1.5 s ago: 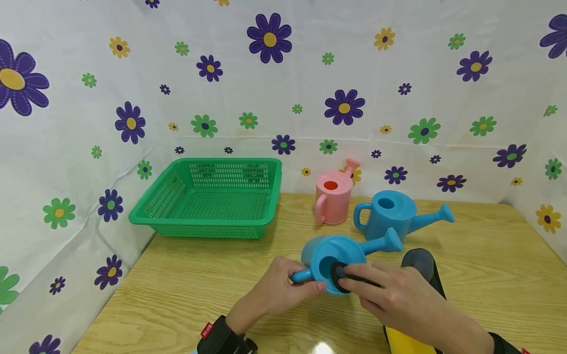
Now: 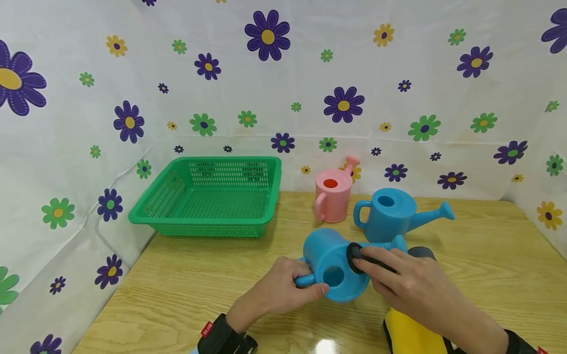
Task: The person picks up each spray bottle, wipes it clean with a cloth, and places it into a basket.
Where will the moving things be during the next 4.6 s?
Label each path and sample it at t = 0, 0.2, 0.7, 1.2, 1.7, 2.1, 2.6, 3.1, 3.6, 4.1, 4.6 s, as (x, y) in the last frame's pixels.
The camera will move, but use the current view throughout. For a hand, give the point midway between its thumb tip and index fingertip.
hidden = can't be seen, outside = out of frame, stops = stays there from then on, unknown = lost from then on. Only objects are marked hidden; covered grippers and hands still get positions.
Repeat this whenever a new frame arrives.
blue watering can: (335, 265) (332, 260) (327, 252) (337, 264) (358, 289) (358, 289) (356, 290) (345, 276) (343, 274) (346, 282) (350, 286)
dark gray and yellow cloth: (412, 307) (413, 310) (412, 305) (448, 260) (413, 283) (410, 285) (408, 295) (402, 287) (401, 285) (400, 292) (407, 290)
left hand: (302, 284) (301, 279) (301, 270) (301, 287) (317, 307) (318, 309) (316, 309) (313, 303) (310, 303) (310, 306) (310, 309)
right hand: (348, 267) (347, 272) (343, 280) (389, 215) (337, 251) (335, 247) (332, 274) (336, 298) (335, 298) (336, 284) (338, 268)

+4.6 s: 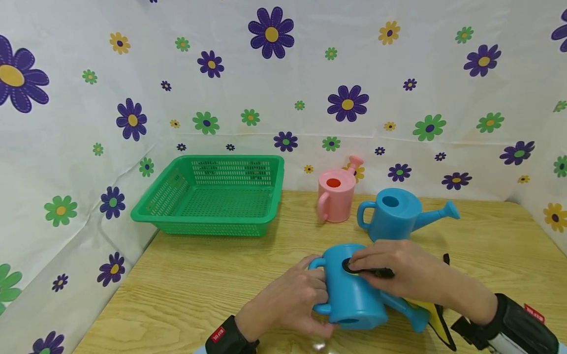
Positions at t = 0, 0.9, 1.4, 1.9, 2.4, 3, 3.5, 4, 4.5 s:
blue watering can: (353, 287) (354, 290) (352, 288) (348, 285) (343, 281) (339, 276) (340, 278) (347, 285) (349, 287)
dark gray and yellow cloth: (411, 292) (414, 286) (417, 294) (421, 300) (413, 297) (403, 280) (407, 291) (409, 288) (409, 285)
left hand: (312, 309) (313, 314) (312, 312) (310, 310) (308, 307) (302, 303) (304, 304) (307, 310) (308, 313)
right hand: (341, 269) (352, 250) (351, 256) (350, 274) (351, 292) (351, 302) (352, 290) (356, 272) (358, 259)

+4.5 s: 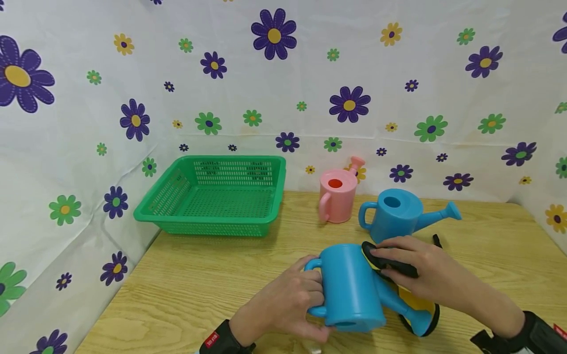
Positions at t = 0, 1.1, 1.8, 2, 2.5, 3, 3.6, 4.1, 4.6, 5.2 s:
blue watering can: (351, 287) (350, 287) (342, 279) (340, 277) (344, 279) (350, 285) (343, 279) (332, 269) (272, 199) (202, 173)
dark gray and yellow cloth: (411, 285) (411, 286) (412, 290) (411, 291) (415, 292) (418, 289) (422, 291) stops
left hand: (310, 313) (311, 312) (306, 304) (305, 303) (307, 304) (311, 311) (306, 304) (297, 293) (252, 232) (204, 197)
right hand: (360, 259) (366, 263) (366, 287) (366, 293) (368, 282) (372, 279) (380, 292) (385, 297) (395, 291) (392, 294)

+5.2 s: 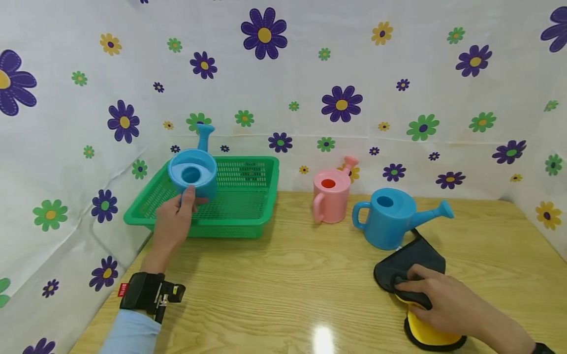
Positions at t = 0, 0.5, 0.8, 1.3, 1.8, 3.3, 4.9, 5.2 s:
blue watering can: (193, 175) (179, 188) (182, 193) stops
pink watering can: (331, 196) (331, 196) (331, 196) (331, 196) (331, 196) (331, 196) (313, 227) (312, 240)
dark gray and yellow cloth: (416, 290) (416, 289) (417, 290) (416, 290) (416, 289) (416, 288) (406, 283) (408, 290)
left hand: (195, 199) (178, 195) (179, 197) (170, 192) (169, 190) (310, 218) (283, 230) (282, 241)
right hand: (385, 294) (385, 294) (385, 294) (384, 294) (384, 294) (384, 293) (371, 308) (357, 309)

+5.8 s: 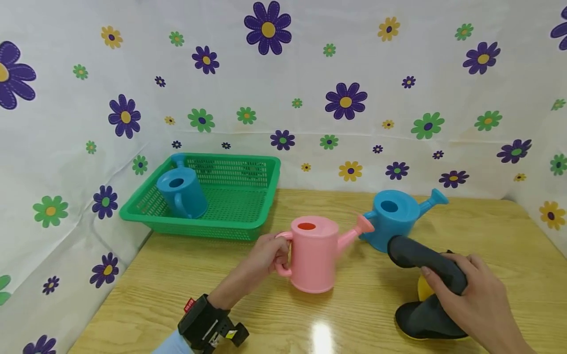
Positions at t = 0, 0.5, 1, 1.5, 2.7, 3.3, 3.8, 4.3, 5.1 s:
pink watering can: (314, 255) (352, 267) (344, 258) (349, 266) (352, 257) (345, 244) (340, 246) (338, 249) (343, 273)
dark gray and yellow cloth: (429, 289) (388, 304) (395, 292) (416, 296) (423, 298) (415, 303) (411, 305) (411, 303) (421, 294)
left hand: (277, 245) (318, 245) (317, 244) (318, 249) (318, 250) (306, 241) (296, 237) (295, 240) (302, 254)
right hand: (411, 260) (368, 263) (335, 269) (355, 267) (340, 274) (331, 288) (328, 295) (328, 293) (341, 272)

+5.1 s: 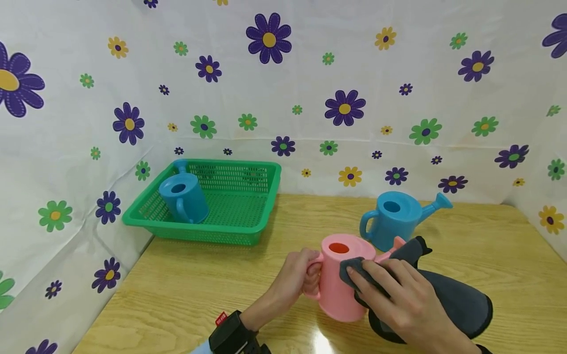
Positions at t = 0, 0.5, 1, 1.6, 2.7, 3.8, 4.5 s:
pink watering can: (343, 276) (342, 278) (343, 276) (341, 262) (331, 251) (339, 281) (337, 281)
left hand: (303, 258) (303, 260) (302, 258) (298, 249) (286, 236) (298, 254) (296, 253)
right hand: (341, 274) (343, 271) (341, 275) (335, 287) (330, 295) (349, 260) (345, 267)

